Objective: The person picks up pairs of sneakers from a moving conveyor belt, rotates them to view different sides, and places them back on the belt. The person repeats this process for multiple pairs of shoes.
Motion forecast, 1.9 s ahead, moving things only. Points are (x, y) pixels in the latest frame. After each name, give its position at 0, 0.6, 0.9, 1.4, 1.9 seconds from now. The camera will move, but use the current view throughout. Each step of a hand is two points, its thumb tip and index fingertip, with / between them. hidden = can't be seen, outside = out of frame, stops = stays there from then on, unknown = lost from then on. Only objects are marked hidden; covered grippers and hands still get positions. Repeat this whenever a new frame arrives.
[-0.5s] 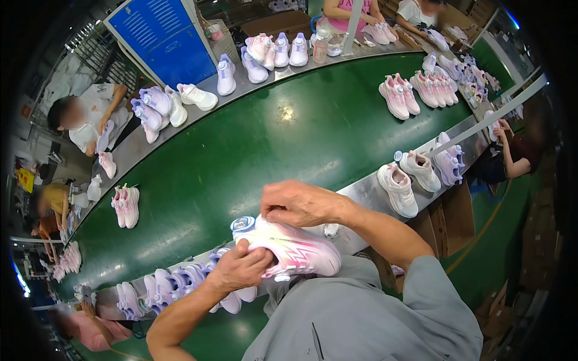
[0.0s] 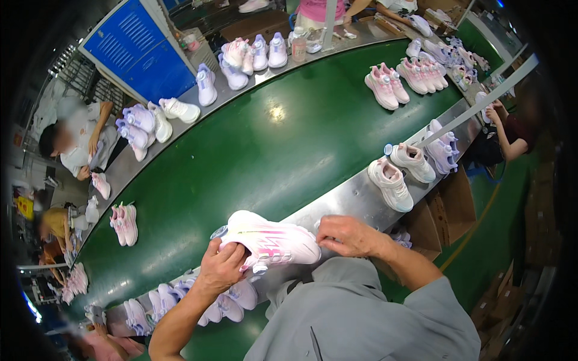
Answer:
pair of pink and white sneakers: (271, 244) (301, 154) (333, 119) (331, 111) (331, 111)
small white cleaning wad: hidden (348, 239) (359, 234) (354, 230) (339, 235)
left hand: (244, 259)/(244, 252) (283, 152)/(281, 152) (316, 117)/(315, 117) (306, 129)/(307, 124) (290, 269)/(289, 265)
right hand: (323, 244)/(321, 240) (351, 241)/(351, 240) (361, 237)/(361, 234) (356, 233)/(356, 231) (343, 239)/(344, 236)

